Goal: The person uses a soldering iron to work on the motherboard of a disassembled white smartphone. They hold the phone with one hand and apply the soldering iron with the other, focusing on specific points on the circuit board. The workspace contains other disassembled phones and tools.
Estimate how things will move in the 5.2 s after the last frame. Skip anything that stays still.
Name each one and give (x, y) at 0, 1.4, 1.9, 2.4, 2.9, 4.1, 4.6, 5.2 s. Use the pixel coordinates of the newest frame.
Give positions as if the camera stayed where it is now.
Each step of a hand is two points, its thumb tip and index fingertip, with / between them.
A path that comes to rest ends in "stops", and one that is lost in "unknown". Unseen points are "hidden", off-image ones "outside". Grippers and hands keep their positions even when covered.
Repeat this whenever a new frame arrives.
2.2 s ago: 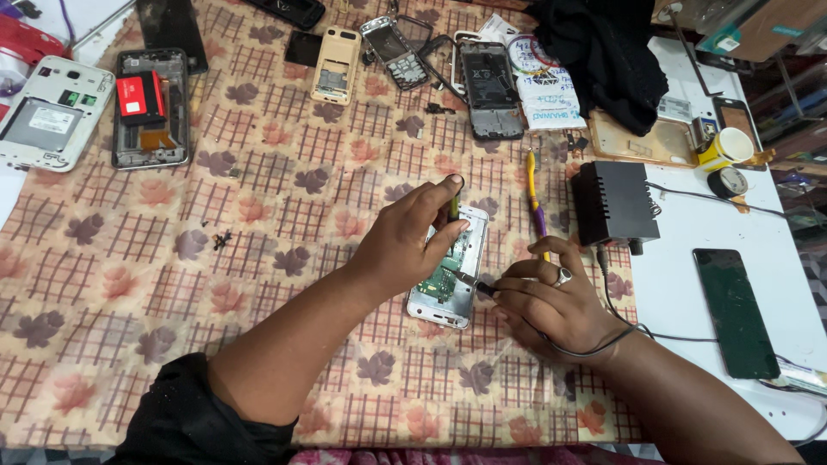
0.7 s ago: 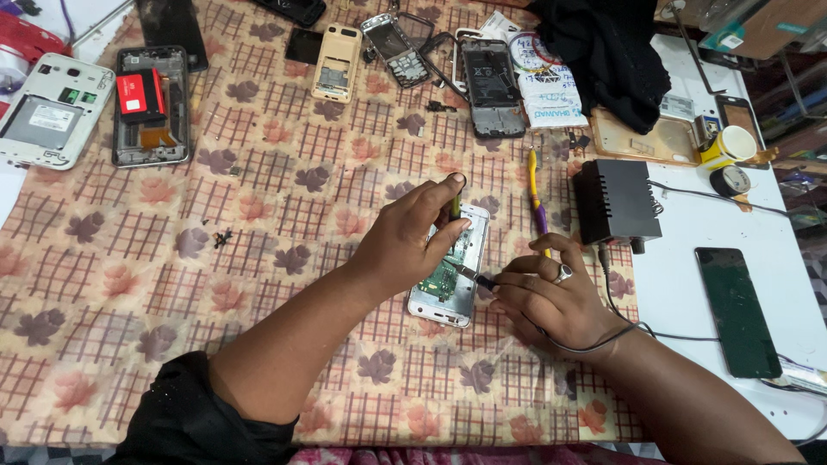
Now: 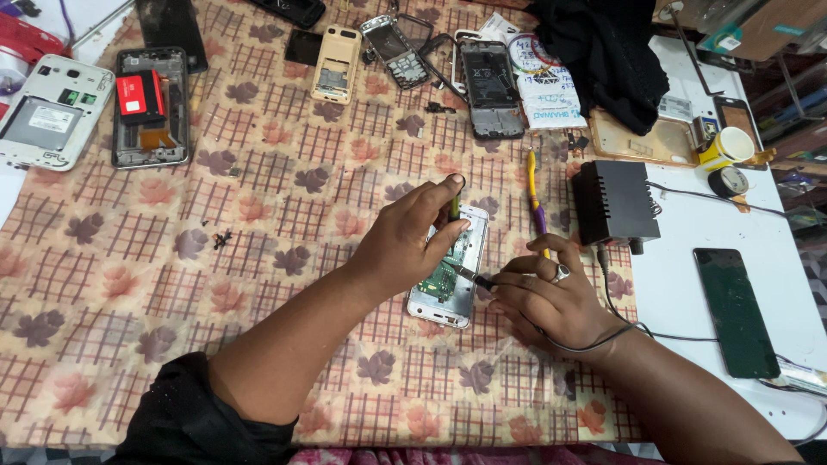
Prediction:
right hand: (501, 305)/(501, 295) (506, 303)/(511, 298) (507, 303)/(510, 298) (504, 306)/(508, 298) (500, 296)/(504, 287) (502, 294)/(502, 292) (505, 284)/(506, 271) (505, 283)/(510, 273)

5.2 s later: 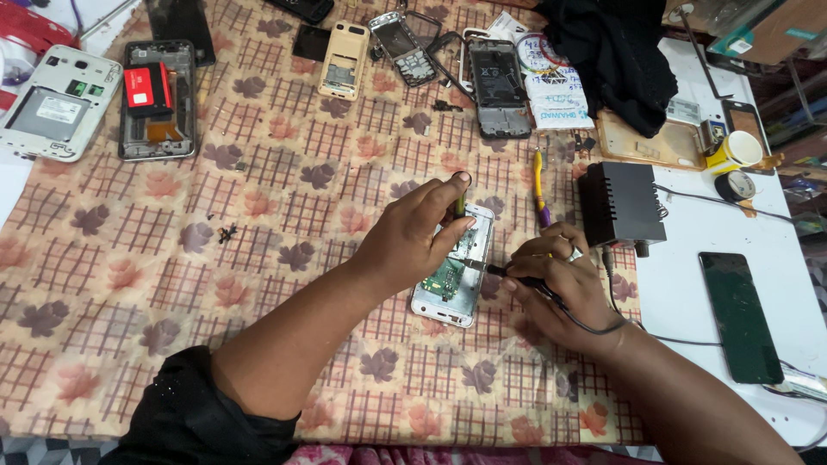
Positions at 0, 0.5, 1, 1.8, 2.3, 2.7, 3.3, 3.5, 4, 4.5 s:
right hand: (511, 282)/(517, 272) (511, 285)/(516, 274) (509, 285)/(515, 277) (507, 289)/(511, 278) (510, 292)/(509, 288) (509, 294)/(508, 295) stops

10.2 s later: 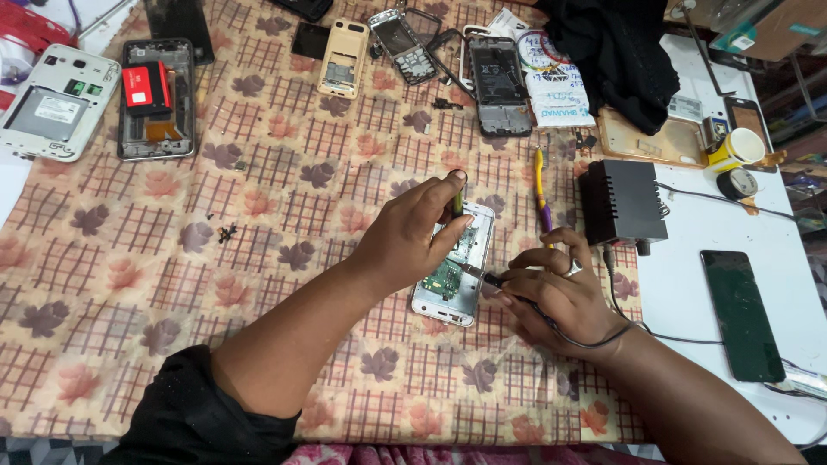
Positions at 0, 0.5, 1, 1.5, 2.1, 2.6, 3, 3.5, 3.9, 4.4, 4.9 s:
green and black screwdriver: (457, 204) (457, 205) (458, 204) (456, 202) (454, 199) (452, 199) (450, 196) (451, 197) (453, 198) (453, 200) (436, 178)
left hand: (468, 223)/(460, 180) (469, 223)/(459, 180) (467, 224)/(460, 180) (468, 224)/(458, 178) (465, 222)/(453, 172) (464, 220)/(447, 176) (461, 218)/(445, 174) (463, 219)/(450, 175) (463, 221)/(453, 175) (464, 221)/(455, 175) (453, 196)/(430, 151)
right hand: (509, 297)/(509, 296) (506, 294)/(506, 296) (506, 299)/(508, 294) (506, 297)/(507, 290) (506, 298)/(509, 292) (509, 299)/(506, 294) (507, 298)/(508, 291) (507, 297)/(508, 290) (511, 288)/(496, 281) stops

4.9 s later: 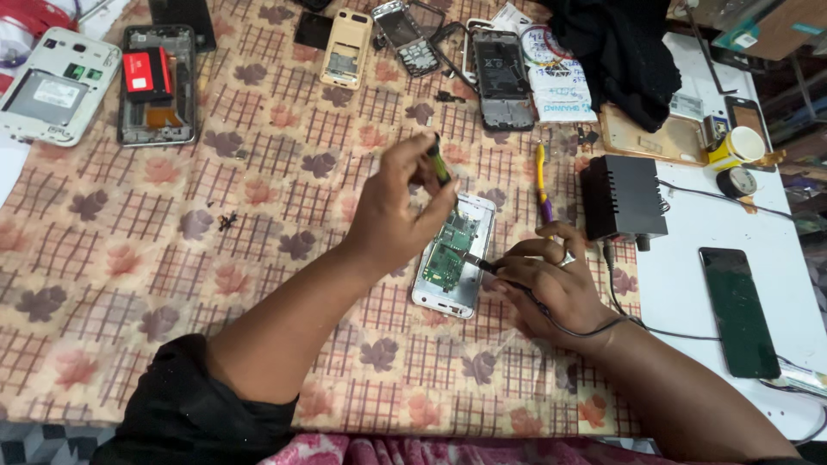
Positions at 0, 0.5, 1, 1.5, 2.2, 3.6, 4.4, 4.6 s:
green and black screwdriver: (439, 168) (352, 175) hidden hidden hidden outside outside outside
left hand: (456, 187)/(434, 140) (354, 185)/(302, 80) (360, 388)/(363, 361) (185, 382)/(175, 363) outside outside outside outside
right hand: (503, 282)/(493, 274) (500, 286)/(500, 276) (506, 286)/(507, 278) (506, 290)/(508, 282) (503, 286)/(509, 282) (503, 287)/(504, 279) stops

